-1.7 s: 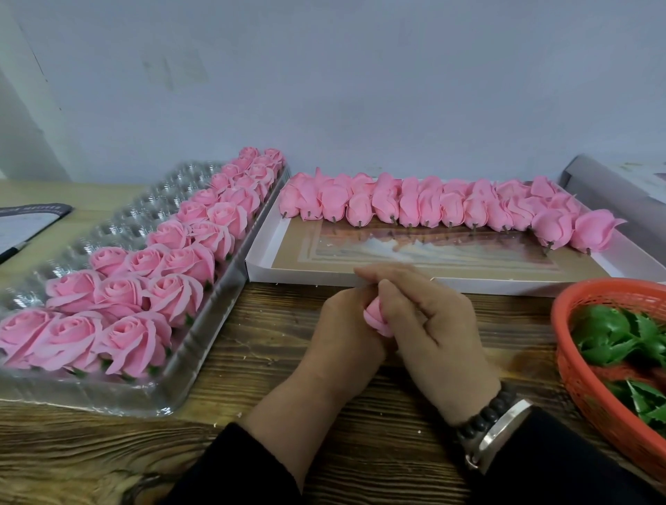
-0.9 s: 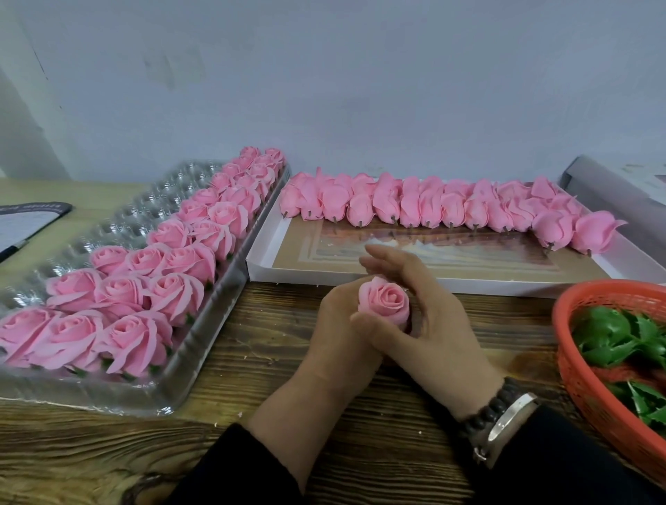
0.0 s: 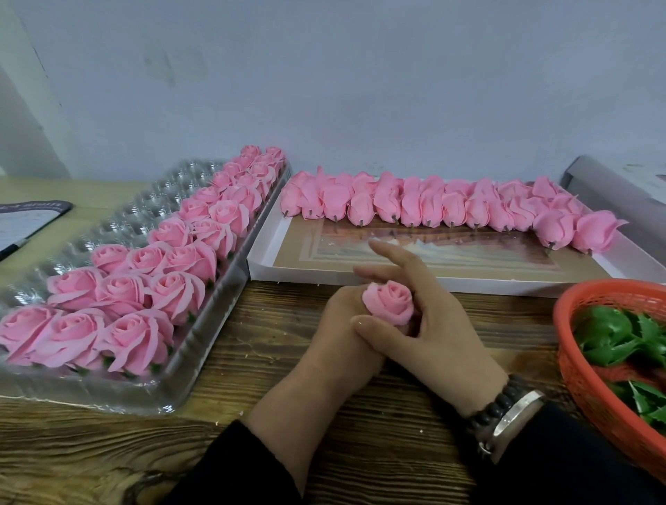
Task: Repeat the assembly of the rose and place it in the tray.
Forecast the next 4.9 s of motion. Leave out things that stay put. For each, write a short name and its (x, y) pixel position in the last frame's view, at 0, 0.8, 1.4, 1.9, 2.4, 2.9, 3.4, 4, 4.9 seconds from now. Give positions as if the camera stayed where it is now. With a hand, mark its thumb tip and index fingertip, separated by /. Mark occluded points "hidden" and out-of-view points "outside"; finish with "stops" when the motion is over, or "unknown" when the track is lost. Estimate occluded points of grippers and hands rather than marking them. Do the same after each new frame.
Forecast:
pink artificial rose: (389, 303) (404, 314) (418, 304) (385, 299) (414, 311) (398, 304) (405, 317) (415, 312) (398, 314)
left hand: (412, 314)/(418, 328) (425, 325)/(433, 341) (425, 303)/(434, 291) (415, 304)/(419, 302) (433, 325)/(448, 304) (420, 309)/(431, 309) (427, 329)/(446, 320) (433, 315)/(435, 312) (421, 317)/(430, 315)
right hand: (349, 327)/(359, 240) (358, 323)/(349, 254) (378, 282)/(351, 271) (353, 334)/(366, 240) (370, 294)/(340, 286) (361, 311)/(365, 247) (361, 304)/(331, 297) (368, 294)/(351, 281) (399, 277)/(366, 261)

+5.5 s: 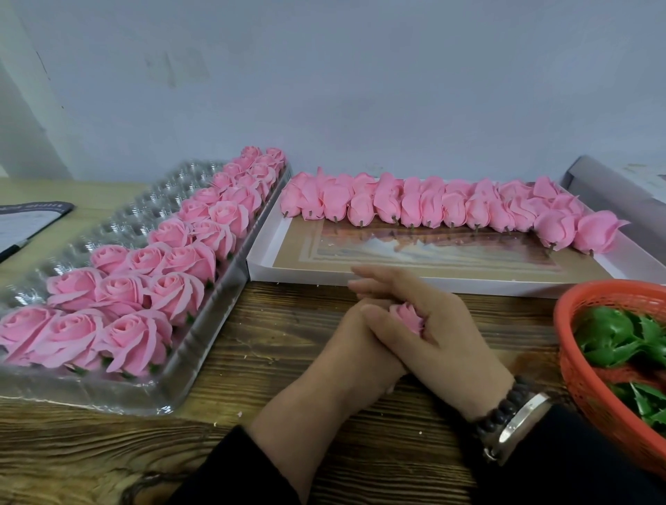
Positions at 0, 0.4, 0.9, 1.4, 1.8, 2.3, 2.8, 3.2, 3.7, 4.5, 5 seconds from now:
pink artificial rose: (407, 319) (397, 321) (403, 306) (333, 276) (347, 280) (367, 273) (366, 283) (359, 291) (356, 290) (132, 197) (134, 215)
left hand: (432, 336)/(443, 350) (429, 314)/(439, 319) (424, 315)/(432, 332) (381, 268)/(377, 245) (391, 272)/(393, 255) (414, 286)/(408, 265) (400, 292)/(381, 245) (387, 303)/(378, 289) (386, 303)/(373, 287) (153, 220)/(142, 205) (145, 234)/(144, 226)
right hand: (366, 309)/(343, 271) (387, 283)/(359, 265) (370, 295)/(351, 246) (353, 316)/(373, 286) (356, 315)/(367, 285) (366, 311)/(389, 287) (370, 314)/(386, 292) (362, 329)/(371, 290) (356, 328)/(369, 292) (360, 313)/(367, 298) (362, 311)/(364, 298)

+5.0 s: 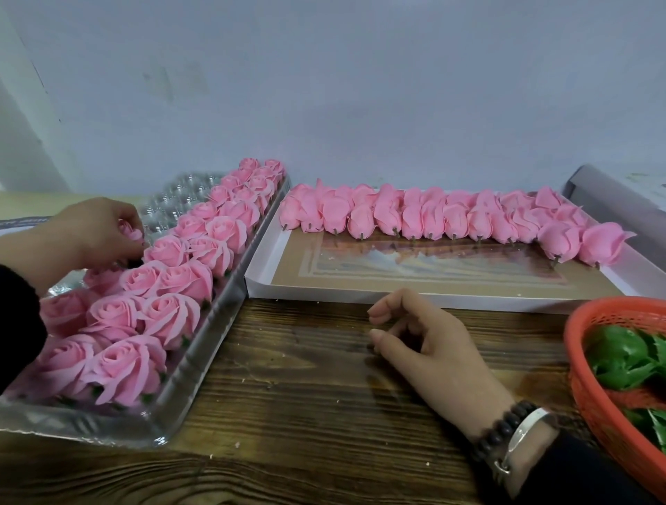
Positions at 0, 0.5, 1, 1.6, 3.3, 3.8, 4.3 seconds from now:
pink artificial rose: (129, 231) (137, 242) (141, 246) (134, 249) hidden hidden (134, 251)
pink artificial rose: (559, 241) (559, 241) (559, 241) (559, 241) (559, 241) (526, 243) (490, 246)
left hand: (140, 251)/(139, 243) (142, 253)/(147, 251) (140, 257)/(149, 256) (133, 267)/(143, 226) (509, 228)/(507, 237) unknown

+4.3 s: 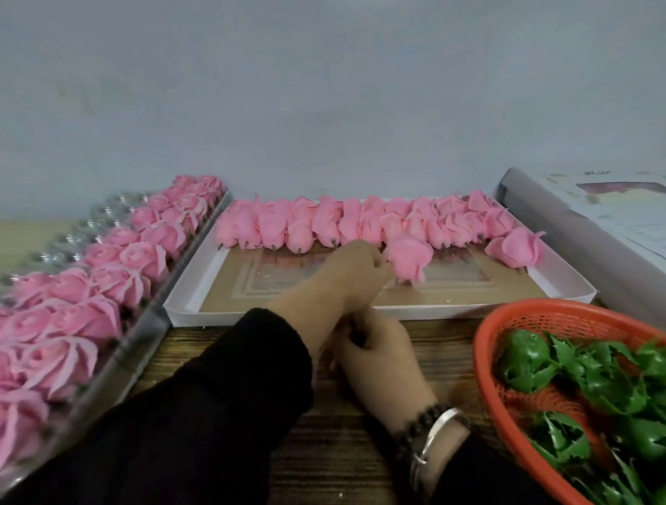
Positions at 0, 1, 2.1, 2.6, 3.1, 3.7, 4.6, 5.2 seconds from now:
pink artificial rose: (408, 258) (343, 319) (305, 351) (239, 322) (246, 321) (239, 329) (257, 329) (237, 343)
left hand: (385, 263)/(373, 277) (321, 353)/(354, 360) (343, 382)/(351, 335) (301, 331)/(311, 312) (292, 331)/(300, 322) (282, 314)/(306, 330) (298, 329)/(320, 314) (284, 323)/(305, 321)
right hand: (329, 329)/(329, 340) (317, 338)/(313, 301) (267, 353)/(269, 312) (295, 316)/(298, 317) (269, 367)/(263, 362) (275, 359)/(288, 363) (270, 361)/(274, 332) (253, 373)/(268, 345)

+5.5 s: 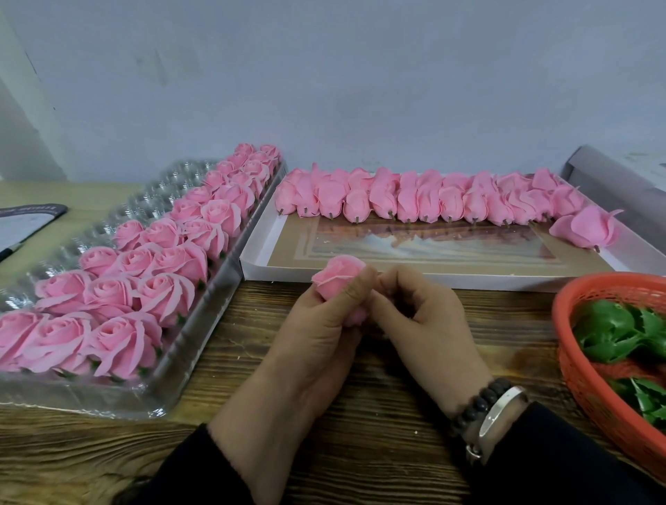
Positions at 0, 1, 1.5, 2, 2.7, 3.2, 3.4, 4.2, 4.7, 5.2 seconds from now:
pink artificial rose: (341, 284) (348, 291) (353, 295) (354, 299) (325, 288) (335, 287) (333, 289) (348, 306) (358, 317) (365, 299)
left hand: (373, 270)/(387, 277) (373, 272)/(394, 273) (381, 284)/(407, 270) (387, 285)/(402, 312) (359, 272)/(370, 287) (372, 272)/(389, 280) (367, 269)/(377, 286) (374, 327)/(341, 223) (384, 343)/(358, 229) (381, 310)/(365, 293)
right hand: (352, 296)/(358, 303) (365, 291)/(370, 299) (363, 294)/(362, 258) (367, 295)/(375, 275) (372, 297)/(384, 268) (332, 320)/(341, 302) (330, 322)/(340, 299) (346, 327)/(324, 280) (339, 325)/(342, 316) (372, 289)/(380, 292)

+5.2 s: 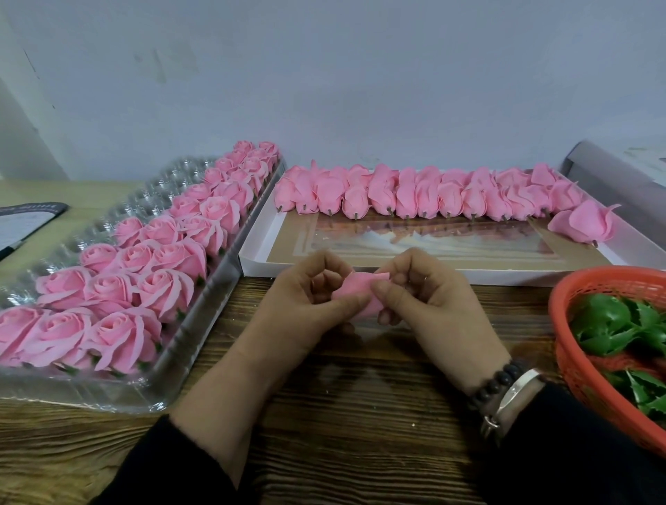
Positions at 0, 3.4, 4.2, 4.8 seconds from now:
green plastic calyx: (638, 392) (376, 239) (332, 284) (345, 284)
left hand: (378, 305)/(362, 288) (366, 204)/(378, 203) (319, 266)/(349, 259) (330, 262)/(366, 263)
right hand: (370, 284)/(377, 287) (376, 284)/(373, 285) (372, 282)/(371, 277) (369, 284)/(364, 283)

